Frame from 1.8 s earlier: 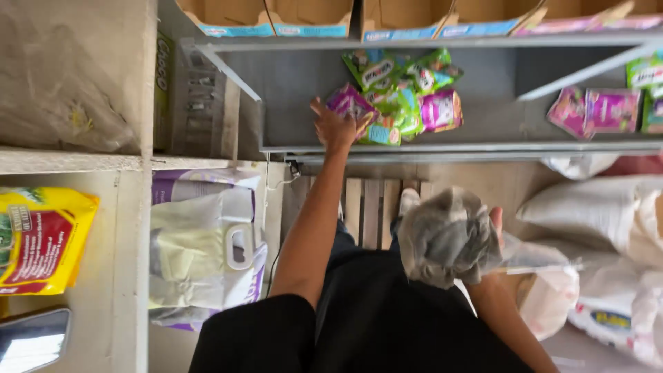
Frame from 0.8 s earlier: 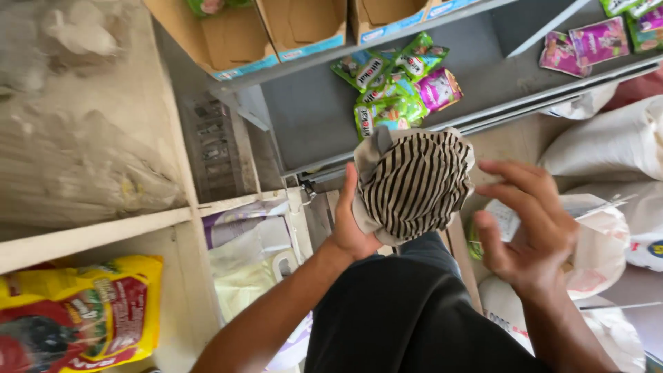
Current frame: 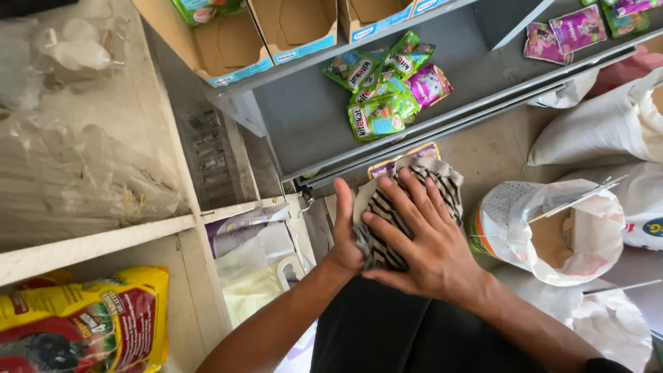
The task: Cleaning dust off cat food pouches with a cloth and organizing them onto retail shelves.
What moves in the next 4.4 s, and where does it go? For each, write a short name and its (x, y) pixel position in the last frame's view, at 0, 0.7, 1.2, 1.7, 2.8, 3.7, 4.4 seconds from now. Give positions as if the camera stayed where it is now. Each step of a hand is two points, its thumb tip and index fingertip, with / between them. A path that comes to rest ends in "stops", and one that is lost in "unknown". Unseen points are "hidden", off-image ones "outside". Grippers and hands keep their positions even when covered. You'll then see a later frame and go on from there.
purple Whiskas cat food pouch: (406, 171) (385, 176) (390, 190) (412, 177) hidden (375, 187) (395, 158)
striped grey cleaning cloth: (407, 212) (419, 215) (416, 214) (415, 219) (405, 199) (407, 194) (396, 205)
left hand: (336, 182)/(409, 176) (343, 192)/(408, 179) (349, 193)/(413, 182) (350, 192)/(415, 186) (336, 183)/(402, 171) (333, 180)/(400, 167) (334, 184)/(388, 175)
right hand: (366, 268)/(372, 206) (416, 252)/(426, 226) (394, 238)/(409, 187) (386, 251)/(389, 207) (381, 221)/(379, 189) (388, 222)/(388, 187) (381, 235)/(371, 198)

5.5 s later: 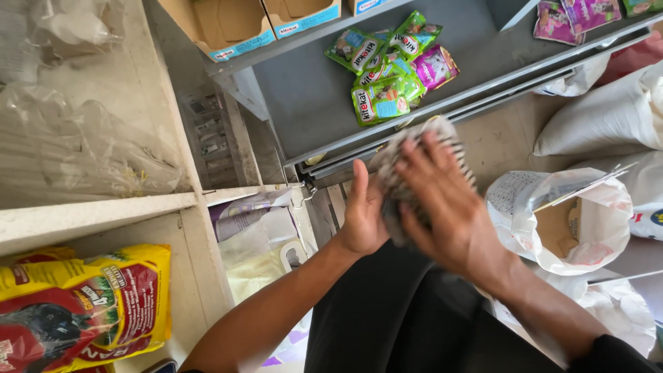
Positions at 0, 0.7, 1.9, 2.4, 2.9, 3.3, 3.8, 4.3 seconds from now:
purple Whiskas cat food pouch: hidden (415, 146) (411, 155) (406, 152) (410, 152) (413, 161) (414, 146) (401, 150)
striped grey cleaning cloth: (423, 178) (420, 194) (436, 181) (423, 199) (428, 200) (445, 185) (426, 186) (422, 200)
left hand: (354, 163)/(421, 152) (357, 163)/(423, 159) (386, 160)/(432, 154) (366, 156)/(408, 142) (386, 161)/(422, 171) (382, 159)/(433, 148) (365, 156)/(426, 149) (362, 148)/(413, 127)
right hand: (405, 208)/(400, 164) (405, 224)/(392, 182) (421, 219)/(412, 179) (413, 240)/(396, 197) (421, 236)/(408, 193) (434, 222)/(427, 178) (415, 230)/(400, 187) (416, 237)/(399, 196)

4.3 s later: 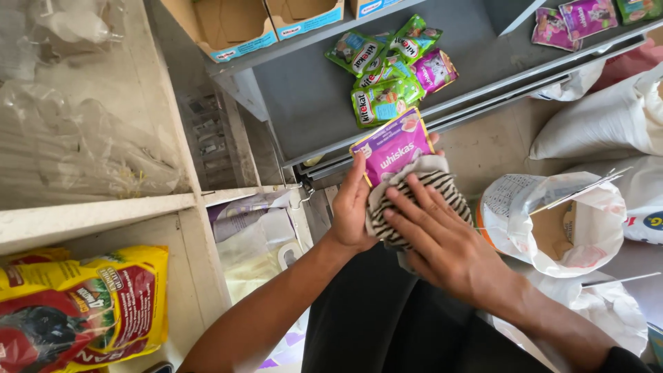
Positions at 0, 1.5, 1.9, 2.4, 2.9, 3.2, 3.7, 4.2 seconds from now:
purple Whiskas cat food pouch: (399, 155) (387, 152) (389, 156) (396, 162) (397, 161) (400, 163) (428, 153) hidden
striped grey cleaning cloth: (418, 205) (422, 216) (441, 196) (436, 215) (437, 207) (468, 185) (425, 200) (431, 193)
left hand: (360, 153)/(410, 132) (345, 145)/(395, 118) (350, 148)/(401, 120) (355, 148)/(408, 125) (357, 147)/(412, 125) (357, 146)/(412, 132) (370, 164)/(438, 169) (374, 166)/(438, 166)
right hand: (412, 242)/(396, 201) (419, 257)/(400, 219) (426, 243)/(415, 203) (423, 256)/(411, 212) (429, 250)/(418, 205) (461, 217)/(454, 175) (415, 236)/(402, 195) (414, 232)/(401, 187)

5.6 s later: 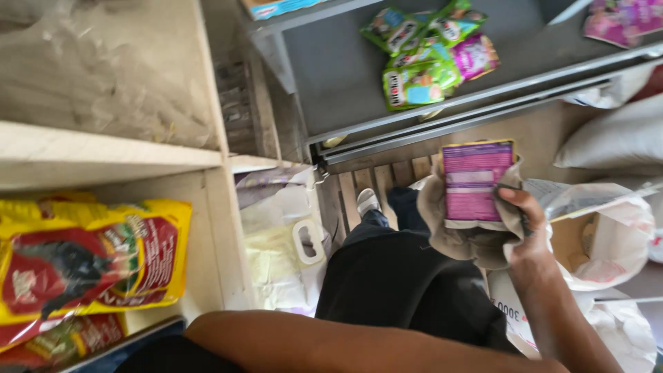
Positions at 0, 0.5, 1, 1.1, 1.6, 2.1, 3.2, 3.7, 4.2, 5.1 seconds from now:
purple Whiskas cat food pouch: (478, 184) (459, 199) (456, 209) (460, 205) (484, 187) (480, 135) hidden (459, 159) (452, 167) (476, 142)
striped grey cleaning cloth: (471, 230) (461, 245) (460, 255) (465, 254) (503, 237) (479, 180) (484, 174) (493, 166) (500, 161) (489, 180)
right hand: (502, 196)/(492, 186) (487, 207)/(472, 191) (488, 216)/(473, 206) (489, 215)/(473, 199) (510, 202)/(507, 178) (445, 218)/(452, 178) (443, 216)/(461, 160) (468, 199)/(483, 154) (469, 194)/(487, 144) (461, 226)/(469, 168)

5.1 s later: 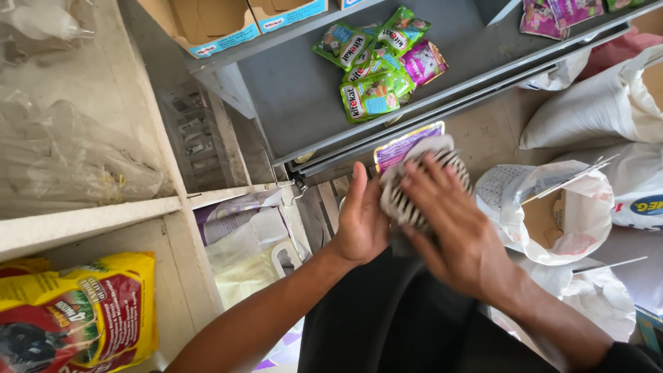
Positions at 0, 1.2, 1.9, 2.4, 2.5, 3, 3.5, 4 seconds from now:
purple Whiskas cat food pouch: (411, 150) (415, 153) (398, 161) (409, 154) (407, 161) (405, 178) (412, 155) (416, 148)
striped grey cleaning cloth: (425, 186) (421, 202) (426, 182) (416, 204) (428, 188) (439, 184) (415, 210) (415, 200)
left hand: (355, 170)/(417, 161) (353, 170)/(419, 173) (364, 172)/(423, 166) (349, 171)/(414, 161) (353, 169)/(419, 163) (349, 166)/(431, 162) (344, 168)/(404, 135) (350, 169)/(418, 150)
right hand: (408, 232)/(404, 178) (406, 258)/(393, 209) (411, 217)/(410, 175) (401, 252)/(394, 206) (409, 232)/(408, 184) (428, 215)/(429, 170) (406, 259)/(393, 212) (401, 254)/(391, 203)

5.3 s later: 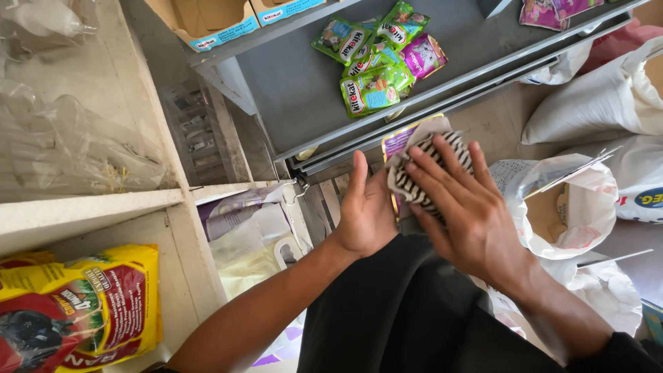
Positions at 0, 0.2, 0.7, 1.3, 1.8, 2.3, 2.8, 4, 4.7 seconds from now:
purple Whiskas cat food pouch: (408, 143) (418, 141) (408, 146) (405, 144) (395, 143) (394, 141) (396, 144) (384, 148) (425, 136)
striped grey cleaning cloth: (429, 171) (419, 191) (426, 192) (426, 188) (417, 191) (417, 197) (421, 180) (425, 194) (412, 194)
left hand: (356, 156)/(425, 153) (353, 159)/(421, 157) (344, 159)/(415, 151) (348, 154)/(417, 148) (376, 152)/(423, 136) (370, 153)/(413, 134) (374, 156)/(414, 142) (352, 146)/(399, 114) (365, 161)/(429, 159)
right hand: (416, 208)/(410, 164) (404, 242)/(392, 196) (408, 242)/(405, 191) (411, 232)/(408, 182) (413, 235)/(399, 192) (400, 249)/(393, 202) (414, 220)/(407, 174) (421, 235)/(411, 189) (395, 242)/(382, 204)

